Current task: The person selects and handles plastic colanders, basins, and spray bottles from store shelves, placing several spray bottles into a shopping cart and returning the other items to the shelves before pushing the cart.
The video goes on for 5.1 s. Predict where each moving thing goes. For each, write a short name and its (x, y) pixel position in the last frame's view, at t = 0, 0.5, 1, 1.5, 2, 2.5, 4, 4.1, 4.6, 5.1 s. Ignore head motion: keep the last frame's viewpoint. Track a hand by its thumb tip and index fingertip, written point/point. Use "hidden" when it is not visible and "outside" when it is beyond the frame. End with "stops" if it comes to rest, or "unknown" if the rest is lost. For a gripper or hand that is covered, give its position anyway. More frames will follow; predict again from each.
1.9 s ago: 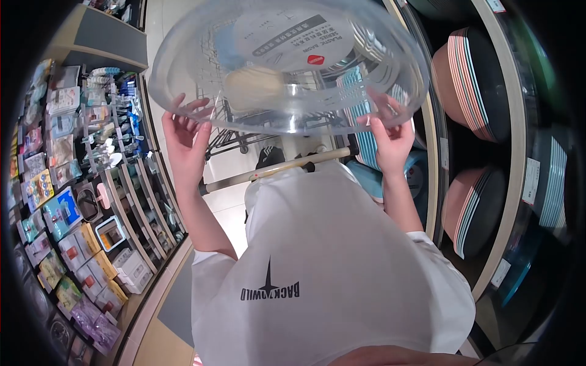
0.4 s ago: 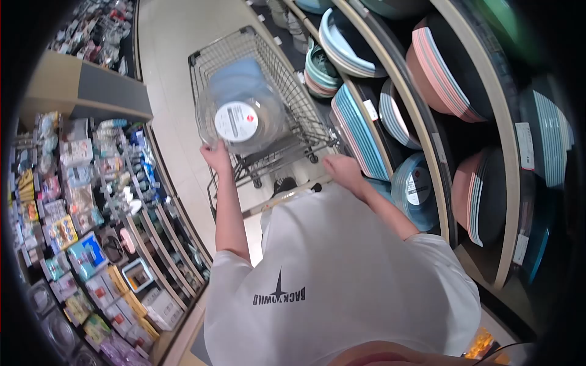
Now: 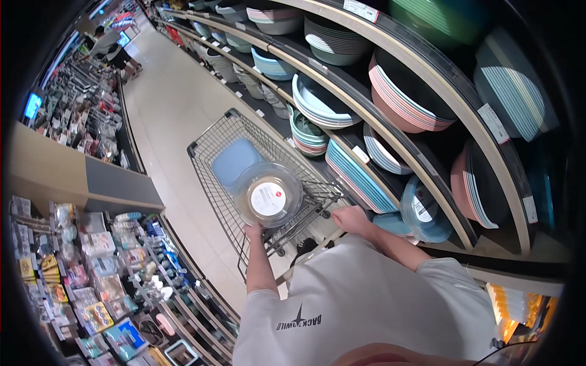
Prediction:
clear plastic basin: (267, 195) (183, 74) stops
wire shopping cart: (258, 183) (250, 182) (238, 179) (228, 159) (221, 135) (208, 114) (178, 72) (178, 70) (173, 63) (170, 57)
left hand: (258, 218)/(253, 221) (255, 231)/(251, 227) (255, 253)/(255, 254) (232, 227)/(234, 230) (221, 196)/(223, 199) (200, 162)/(202, 165) (169, 97)/(170, 102) (168, 95)/(168, 99) (164, 83)/(165, 87) (179, 62)/(176, 69)
right hand: (335, 217)/(336, 218) (327, 214)/(328, 215) (312, 198)/(314, 199) (289, 173)/(292, 174) (274, 144)/(278, 144) (249, 116)/(252, 116) (204, 66)/(207, 66) (203, 64)/(205, 64) (195, 56)/(197, 57) (188, 38)/(189, 39)

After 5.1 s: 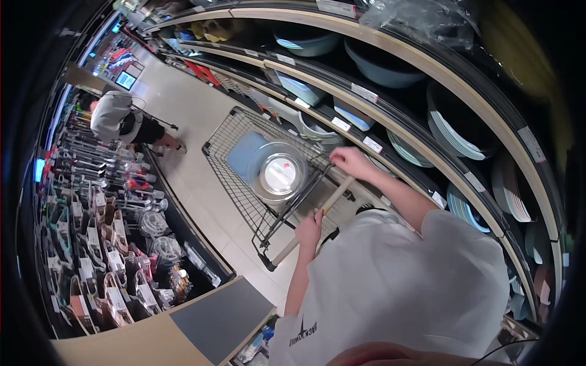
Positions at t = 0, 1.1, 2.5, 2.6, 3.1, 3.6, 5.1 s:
light blue plastic colander: (383, 60) (376, 55) (382, 59) (380, 57) (385, 55) (316, 91) (290, 150)
light blue plastic colander: hidden hidden hidden hidden hidden (312, 96) (263, 178)
left hand: (322, 211)/(315, 221) (317, 202)/(313, 215) (314, 202)/(311, 213) (314, 201)/(311, 212) (313, 201)/(311, 210) (301, 202)/(306, 201) (273, 235)/(247, 202)
right hand: (336, 160)/(335, 158) (387, 50)/(395, 44) (431, 54)/(421, 47) (426, 48)/(417, 43) (431, 55)/(426, 52) (369, 88)/(367, 88) (299, 151)/(296, 152)

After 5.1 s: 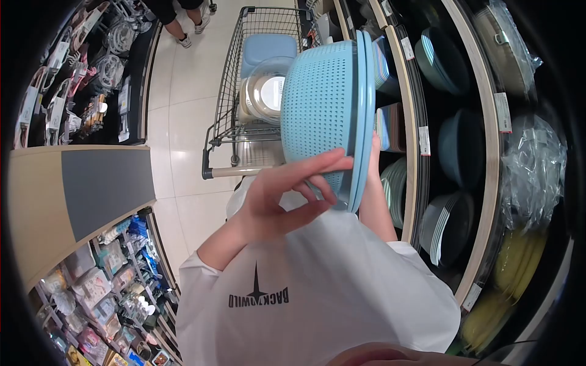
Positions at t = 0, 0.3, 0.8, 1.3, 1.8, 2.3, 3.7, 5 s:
light blue plastic colander: (364, 121) (364, 120) (405, 124) (320, 107) (318, 103) (340, 122) (368, 120) (391, 121)
light blue plastic colander: (322, 114) (313, 108) (297, 105) (261, 89) (253, 90) (290, 110) (299, 105) (388, 123)
left hand: (317, 206)/(336, 148) (314, 207)/(338, 166) (259, 171)/(240, 136) (254, 174)/(232, 143) (266, 179)/(247, 147) (294, 211)/(295, 187) (278, 149)/(245, 101) (312, 113)/(298, 90)
right hand: (355, 122)/(348, 117) (352, 124)/(346, 121) (363, 130)/(356, 124) (360, 115)/(355, 109) (360, 116)/(357, 109) (359, 121)/(355, 114) (388, 129)/(381, 123) (430, 152)/(439, 140)

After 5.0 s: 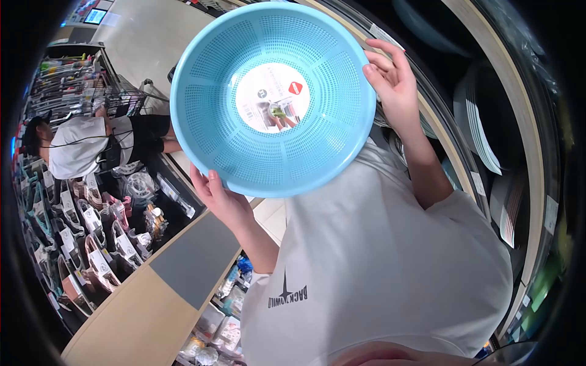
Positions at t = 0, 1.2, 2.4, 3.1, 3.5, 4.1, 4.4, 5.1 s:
wire shopping cart: (124, 181) (124, 181) (163, 169) (172, 126) (167, 128) (170, 137) (171, 109) (198, 35)
light blue plastic colander: (273, 99) (232, 101) (226, 114) (251, 98) (228, 62) stops
light blue plastic colander: (273, 102) (247, 93) hidden hidden hidden hidden hidden hidden
left hand: (210, 170)/(196, 157) (230, 180)/(221, 175) (246, 167)/(245, 161) (264, 128)/(262, 124) (244, 148)/(241, 140) (232, 181)/(234, 180) (241, 154)/(242, 157) (231, 116)/(233, 128)
right hand: (364, 68)/(365, 41) (295, 81)/(299, 83) (292, 131)/(295, 130) (297, 133)/(301, 133) (295, 133)/(299, 133) (284, 119)/(289, 119) (271, 85)/(273, 83) outside

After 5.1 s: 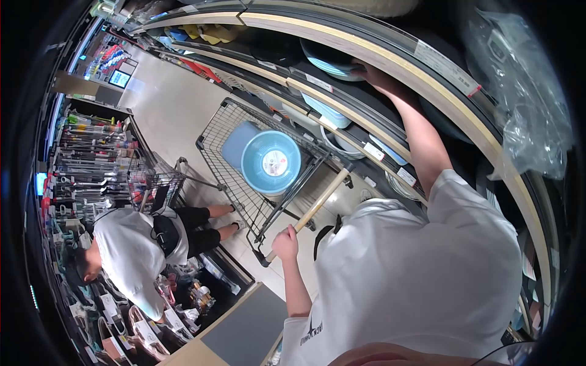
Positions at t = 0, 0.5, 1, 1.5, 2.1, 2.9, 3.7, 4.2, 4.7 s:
wire shopping cart: (264, 170) (237, 164) (169, 154) stops
light blue plastic colander: (333, 60) (341, 52) (341, 48) (313, 58) (233, 143) (229, 147) (231, 155) (252, 148) (277, 129)
light blue plastic colander: hidden hidden hidden (315, 63) (237, 145) (233, 149) (233, 157) (198, 161) (217, 167)
left hand: (290, 225)/(292, 234) (284, 217)/(286, 226) (282, 219)/(286, 225) (260, 194)/(264, 194) (220, 193)/(211, 187) (216, 196)/(209, 191) (204, 209)/(208, 198) (216, 200)/(202, 190) (196, 208)/(191, 207)
right hand: (352, 70)/(356, 60) (379, 48)/(388, 40) (384, 43)/(384, 44) (377, 64)/(374, 59) (283, 129)/(284, 122) (279, 130)/(281, 125) (284, 136)/(282, 115) (287, 131)/(287, 120) unknown

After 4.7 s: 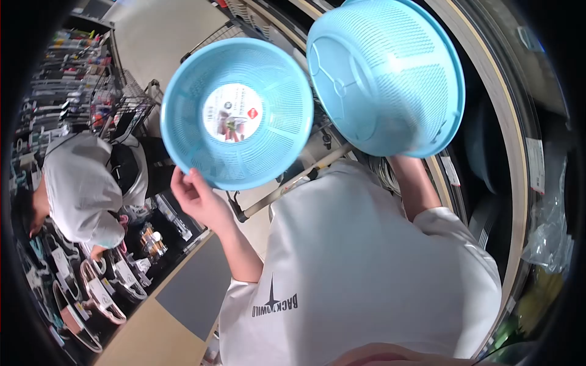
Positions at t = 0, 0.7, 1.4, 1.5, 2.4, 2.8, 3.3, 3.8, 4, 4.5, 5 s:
wire shopping cart: (266, 151) (266, 151) (266, 151) (266, 151) (266, 151) (266, 151) (266, 151) (266, 151) (266, 151) (266, 151) (230, 111)
light blue plastic colander: (336, 91) (388, 84) (381, 83) (378, 83) (341, 87) (322, 90) (307, 99) (288, 120) (286, 117) (255, 108) (251, 101)
light blue plastic colander: (237, 113) (239, 115) (241, 107) (242, 108) (222, 132) (201, 138) (231, 119) (237, 130) (291, 118) (264, 108) (258, 103)
left hand: (193, 170)/(184, 165) (191, 175)/(185, 170) (186, 177)/(181, 173) (193, 173)/(177, 168) (206, 170)/(201, 164) (220, 167)/(222, 160) (219, 164)/(208, 162) (248, 156)/(237, 147) (246, 153)/(244, 143) (225, 172)/(223, 167) (230, 190)/(228, 184)

